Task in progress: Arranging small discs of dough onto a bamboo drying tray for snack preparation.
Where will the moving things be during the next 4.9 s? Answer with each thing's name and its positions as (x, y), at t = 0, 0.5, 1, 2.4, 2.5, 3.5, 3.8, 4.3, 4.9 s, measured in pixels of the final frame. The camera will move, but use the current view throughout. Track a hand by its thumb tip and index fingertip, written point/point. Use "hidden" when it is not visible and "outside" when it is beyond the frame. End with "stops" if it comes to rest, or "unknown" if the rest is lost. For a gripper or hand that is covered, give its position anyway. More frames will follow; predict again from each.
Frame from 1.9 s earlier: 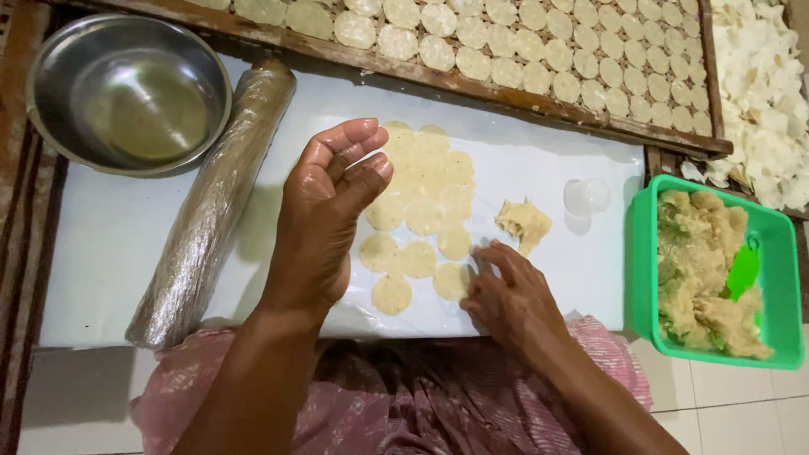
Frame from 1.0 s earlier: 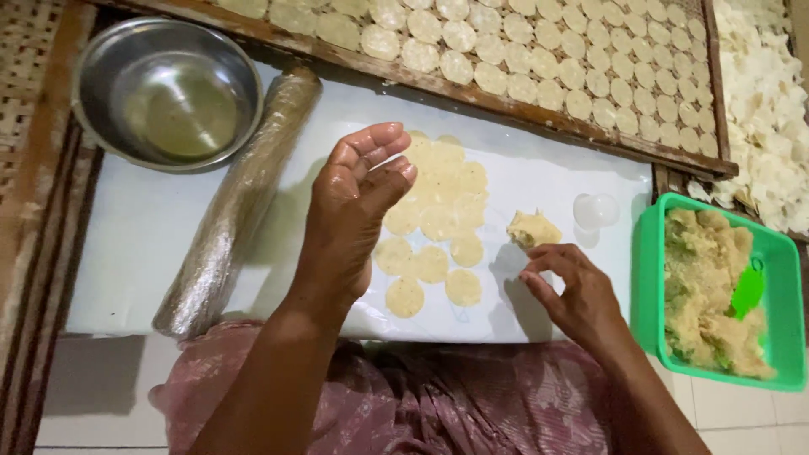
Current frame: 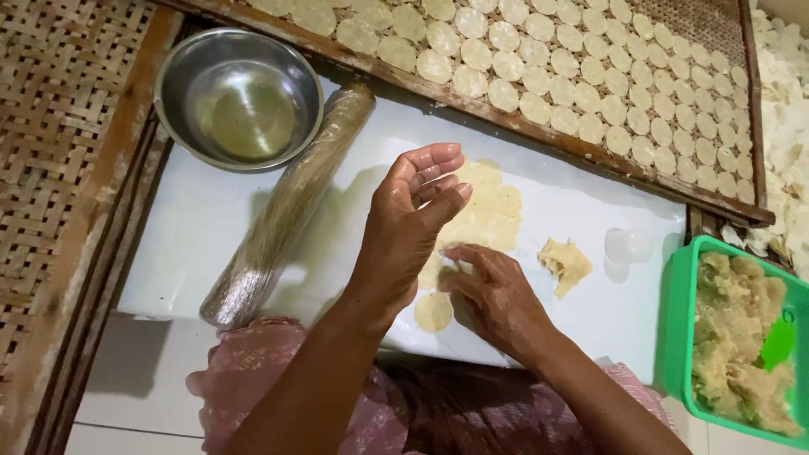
right hand: (455, 297)/(447, 284) (455, 305)/(444, 293) (453, 304)/(441, 290) (566, 256)/(546, 242) (545, 254)/(524, 237) (460, 231)/(444, 222) (465, 228)/(456, 225) (456, 228)/(461, 220) (468, 219)/(463, 203)

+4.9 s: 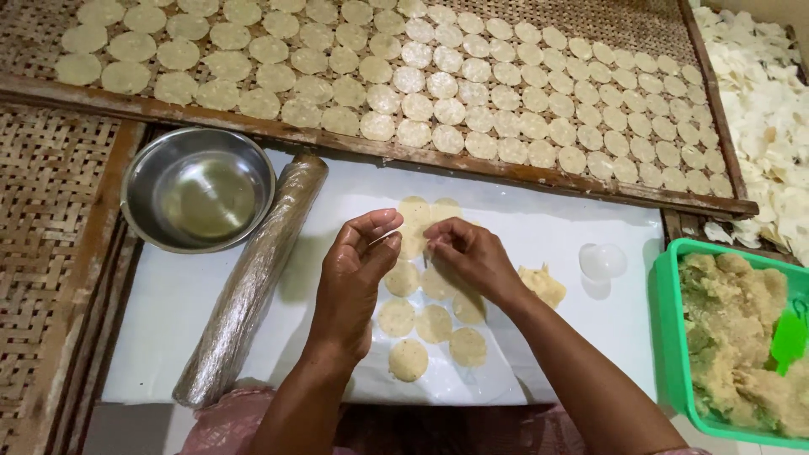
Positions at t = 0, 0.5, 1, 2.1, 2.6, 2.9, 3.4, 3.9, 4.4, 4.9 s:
small dough scrap: (429, 254) (507, 242) (540, 275) hidden hidden hidden hidden hidden hidden hidden
small dough scrap: hidden hidden hidden (466, 284) (462, 279) (464, 282) (543, 274) (541, 276) hidden hidden
right hand: (433, 255)/(427, 242) (527, 252)/(512, 244) (548, 277)/(546, 268) (481, 289)/(475, 290) (476, 286)/(467, 277) (477, 287)/(472, 283) (562, 278)/(551, 273) (546, 283)/(547, 268) (511, 264)/(490, 247) (518, 269)/(517, 264)

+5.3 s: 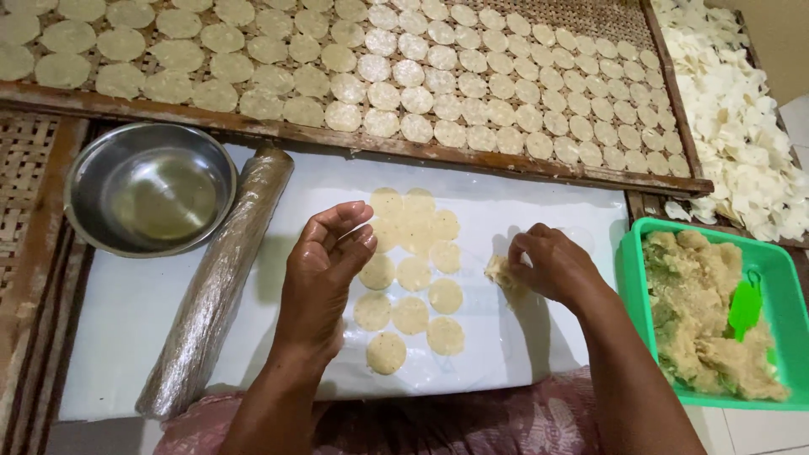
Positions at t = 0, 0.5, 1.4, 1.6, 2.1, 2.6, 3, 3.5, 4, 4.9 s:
right hand: (517, 271)/(516, 265) (453, 264)/(443, 257) (436, 256)/(426, 262) (450, 253)/(438, 257) (438, 246)/(438, 241) (454, 231)/(455, 225) (452, 241)/(442, 241) (450, 243)/(441, 240) (460, 240)/(449, 236) (452, 248)/(444, 238)

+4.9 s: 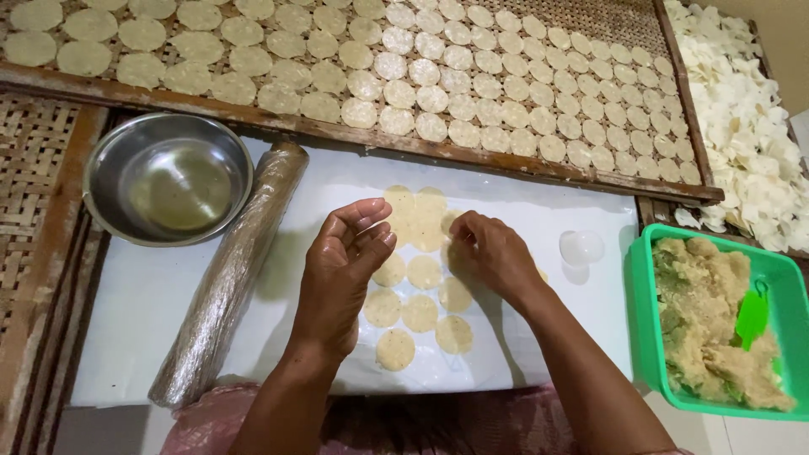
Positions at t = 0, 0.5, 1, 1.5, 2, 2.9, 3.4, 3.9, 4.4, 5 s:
small dough scrap: hidden hidden hidden hidden hidden (458, 242) (453, 240) (462, 255) (500, 229) (519, 264)
left hand: (394, 233)/(379, 202) (398, 237)/(381, 206) (398, 238)/(381, 205) (387, 233)/(371, 200) (387, 229)/(371, 197) (392, 231)/(375, 198) (392, 228)/(377, 198) (394, 228)/(379, 197) (393, 230)/(376, 198) (365, 222)/(346, 190)
right hand: (463, 250)/(455, 240) (459, 246)/(450, 230) (457, 247)/(446, 229) (550, 265)/(538, 252) (520, 254)/(507, 244) (472, 246)/(460, 240) (459, 242)/(457, 239) (471, 241)/(463, 240) (508, 238)/(503, 228) (533, 264)/(524, 263)

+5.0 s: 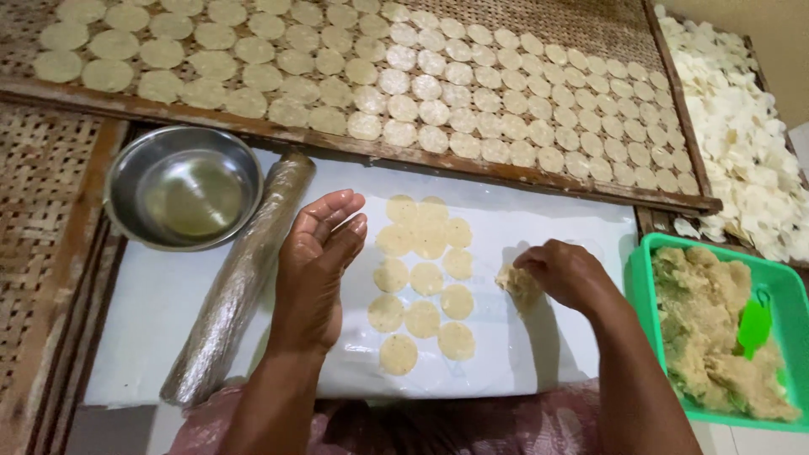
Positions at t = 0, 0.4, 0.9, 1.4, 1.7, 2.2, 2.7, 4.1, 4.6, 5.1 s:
left hand: (364, 224)/(346, 194) (366, 226)/(348, 195) (369, 226)/(352, 194) (369, 229)/(356, 197) stops
right hand: (530, 267)/(522, 266) (467, 252)/(448, 240) (435, 236)/(405, 232) (438, 229)/(424, 221) (437, 235)/(417, 228) (430, 231)/(426, 224) (424, 222)/(420, 211) (546, 259)/(535, 260) (468, 238)/(432, 223) (468, 239)/(446, 230)

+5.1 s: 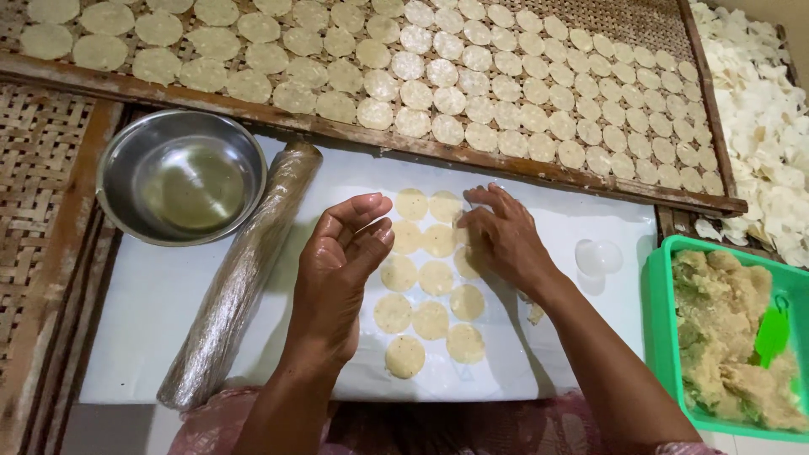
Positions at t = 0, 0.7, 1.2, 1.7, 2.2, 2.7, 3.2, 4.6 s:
left hand: (392, 231)/(374, 198) (396, 233)/(378, 199) (391, 226)/(373, 193) (387, 224)/(368, 190) (386, 225)/(366, 190) (376, 227)/(358, 192) (370, 227)/(356, 193) (377, 229)/(363, 193)
right hand: (480, 238)/(458, 229) (488, 229)/(480, 228) (548, 281)/(542, 275) (563, 260)/(548, 259) (491, 250)/(482, 244) (466, 242)/(447, 235) (457, 214)/(445, 208) (422, 219)/(424, 210)

